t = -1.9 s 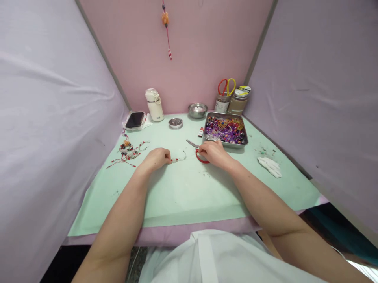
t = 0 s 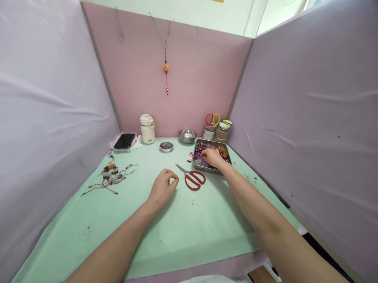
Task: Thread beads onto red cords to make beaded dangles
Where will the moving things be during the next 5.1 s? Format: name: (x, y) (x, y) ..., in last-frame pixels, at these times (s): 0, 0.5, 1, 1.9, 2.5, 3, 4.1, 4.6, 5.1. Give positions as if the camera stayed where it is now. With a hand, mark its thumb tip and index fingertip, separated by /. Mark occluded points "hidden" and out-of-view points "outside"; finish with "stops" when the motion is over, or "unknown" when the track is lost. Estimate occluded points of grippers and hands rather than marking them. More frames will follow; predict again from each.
small bead: hidden hidden (185, 169) (180, 175) stops
right hand: (204, 157)/(202, 159) (202, 159)/(201, 163) (187, 169)/(185, 167) (182, 175)/(183, 172) stops

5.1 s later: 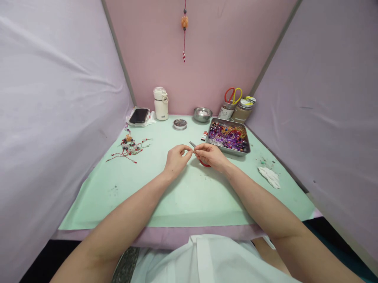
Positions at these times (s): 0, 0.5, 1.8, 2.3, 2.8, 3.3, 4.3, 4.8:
right hand: (196, 152)/(195, 149) (195, 152)/(195, 149) (195, 152)/(194, 151) (194, 152)/(193, 151) (193, 152)/(193, 150) (199, 147)/(198, 149) (195, 150)/(195, 152) (220, 133)/(218, 135)

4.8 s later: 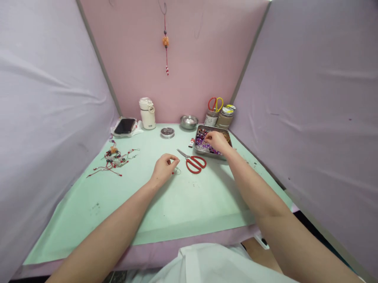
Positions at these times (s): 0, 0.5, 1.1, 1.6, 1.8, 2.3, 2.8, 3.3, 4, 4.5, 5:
left hand: (178, 159)/(178, 161) (178, 159)/(178, 161) (177, 158)/(178, 160) (180, 158)/(179, 159) (180, 158)/(179, 159) (180, 158)/(180, 160) (180, 159)/(180, 160) (180, 159)/(180, 161) (179, 160)/(181, 161) (177, 167)/(180, 162) (181, 165)/(182, 165)
right hand: (206, 140)/(204, 142) (202, 144)/(202, 146) (186, 151)/(186, 153) (182, 156)/(181, 158) (182, 156)/(181, 158) (182, 157)/(181, 159) (182, 157)/(181, 159) (181, 158)/(181, 160) (181, 158)/(182, 160) (188, 151)/(189, 154) (189, 151)/(190, 153)

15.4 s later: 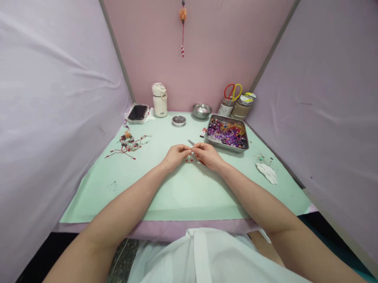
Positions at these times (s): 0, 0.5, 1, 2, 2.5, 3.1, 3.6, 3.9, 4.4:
thin cord with red and white beads: (191, 158) (190, 158) (190, 158) (190, 158) (191, 157) (193, 157) (193, 153) stops
left hand: (193, 151)/(192, 152) (191, 150)/(191, 152) (190, 149)/(191, 151) (189, 151)/(191, 151) (190, 152)/(192, 153) (191, 153)/(192, 153) (193, 152)/(193, 153) (193, 150)/(195, 153) (193, 148)/(194, 144)

